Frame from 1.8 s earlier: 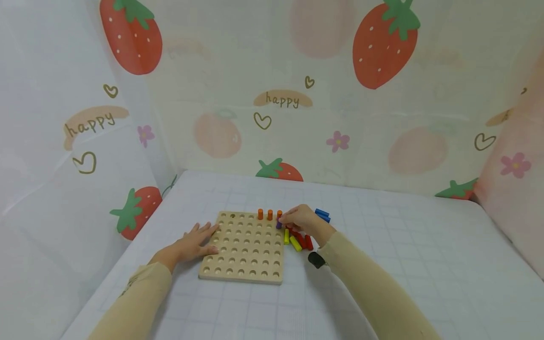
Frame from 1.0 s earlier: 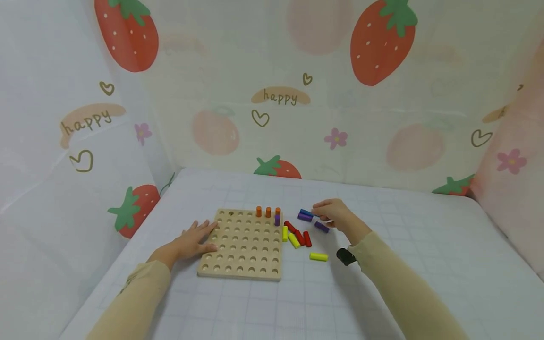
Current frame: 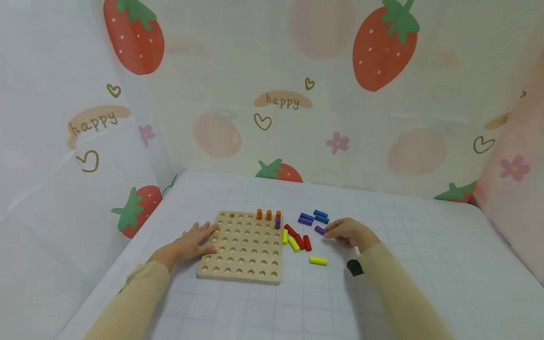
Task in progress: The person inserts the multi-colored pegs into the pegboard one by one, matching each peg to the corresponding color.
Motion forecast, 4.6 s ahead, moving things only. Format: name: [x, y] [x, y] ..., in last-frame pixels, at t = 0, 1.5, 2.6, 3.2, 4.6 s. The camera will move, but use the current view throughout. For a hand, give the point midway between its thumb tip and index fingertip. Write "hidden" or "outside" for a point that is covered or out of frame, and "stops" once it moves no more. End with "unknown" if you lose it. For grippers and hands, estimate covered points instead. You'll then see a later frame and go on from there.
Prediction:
purple peg: [320, 230] [317, 221] [301, 215] [295, 212] [273, 216]
right hand: [318, 229] [314, 221] [301, 208] [295, 205] [274, 207]

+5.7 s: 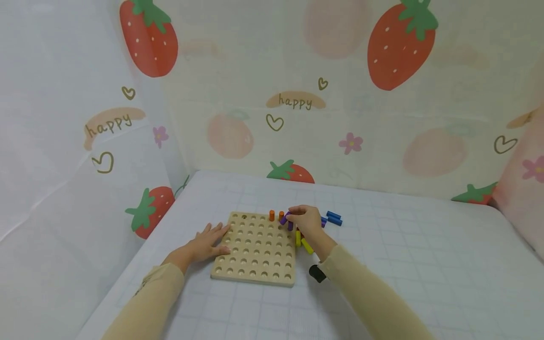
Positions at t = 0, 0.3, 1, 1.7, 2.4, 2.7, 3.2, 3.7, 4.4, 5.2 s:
right hand: [284, 210] [283, 213] [279, 216] [282, 215] [316, 214] [316, 219] [316, 219] [315, 222] [317, 220] [317, 214]

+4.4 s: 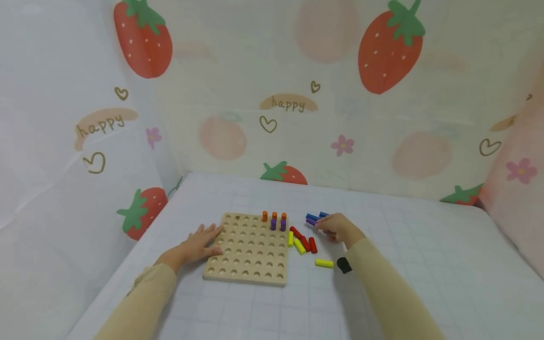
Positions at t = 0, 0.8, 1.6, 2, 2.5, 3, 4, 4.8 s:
purple peg: [311, 222] [310, 217] [306, 213] [299, 212] [287, 211] [280, 213] [270, 216] [265, 224]
right hand: [310, 221] [310, 215] [307, 207] [300, 204] [289, 205] [283, 206] [270, 209] [263, 214]

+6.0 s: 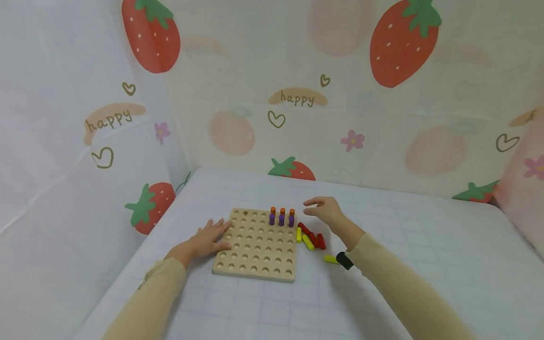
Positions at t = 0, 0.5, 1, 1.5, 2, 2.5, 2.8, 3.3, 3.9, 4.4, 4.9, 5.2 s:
red peg: [321, 241] [321, 241] [321, 241] [319, 241] [321, 238] [321, 235] [320, 228] [312, 221] [304, 223] [296, 225] stops
right hand: [299, 204] [314, 217] [314, 232] [312, 235] [313, 234] [312, 227] [311, 220] [307, 214] [302, 214] [295, 215] [291, 220] [290, 221]

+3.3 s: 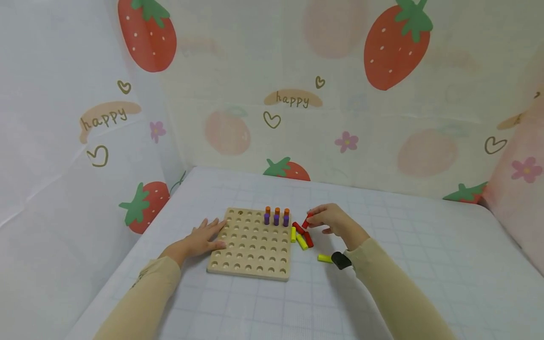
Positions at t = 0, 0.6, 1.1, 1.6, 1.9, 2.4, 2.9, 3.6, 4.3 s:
red peg: [307, 221] [299, 223] [291, 224] [288, 228] stops
right hand: [302, 213] [297, 213] [290, 215] [286, 219] [285, 220] [286, 218] [295, 217] [301, 234] [301, 235]

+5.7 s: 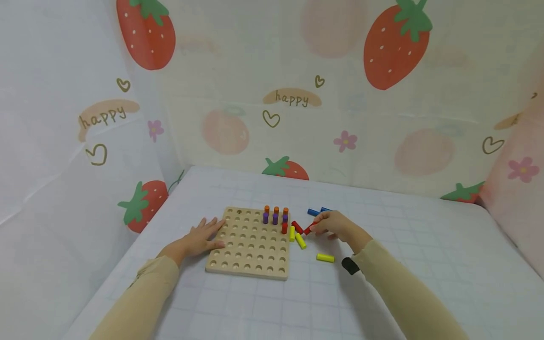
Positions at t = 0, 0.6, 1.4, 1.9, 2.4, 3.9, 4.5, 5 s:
red peg: [310, 229] [298, 219] [286, 218] [279, 221] [277, 226] stops
right hand: [306, 223] [298, 212] [285, 210] [278, 215] [276, 219] [272, 218] [292, 215] [294, 221]

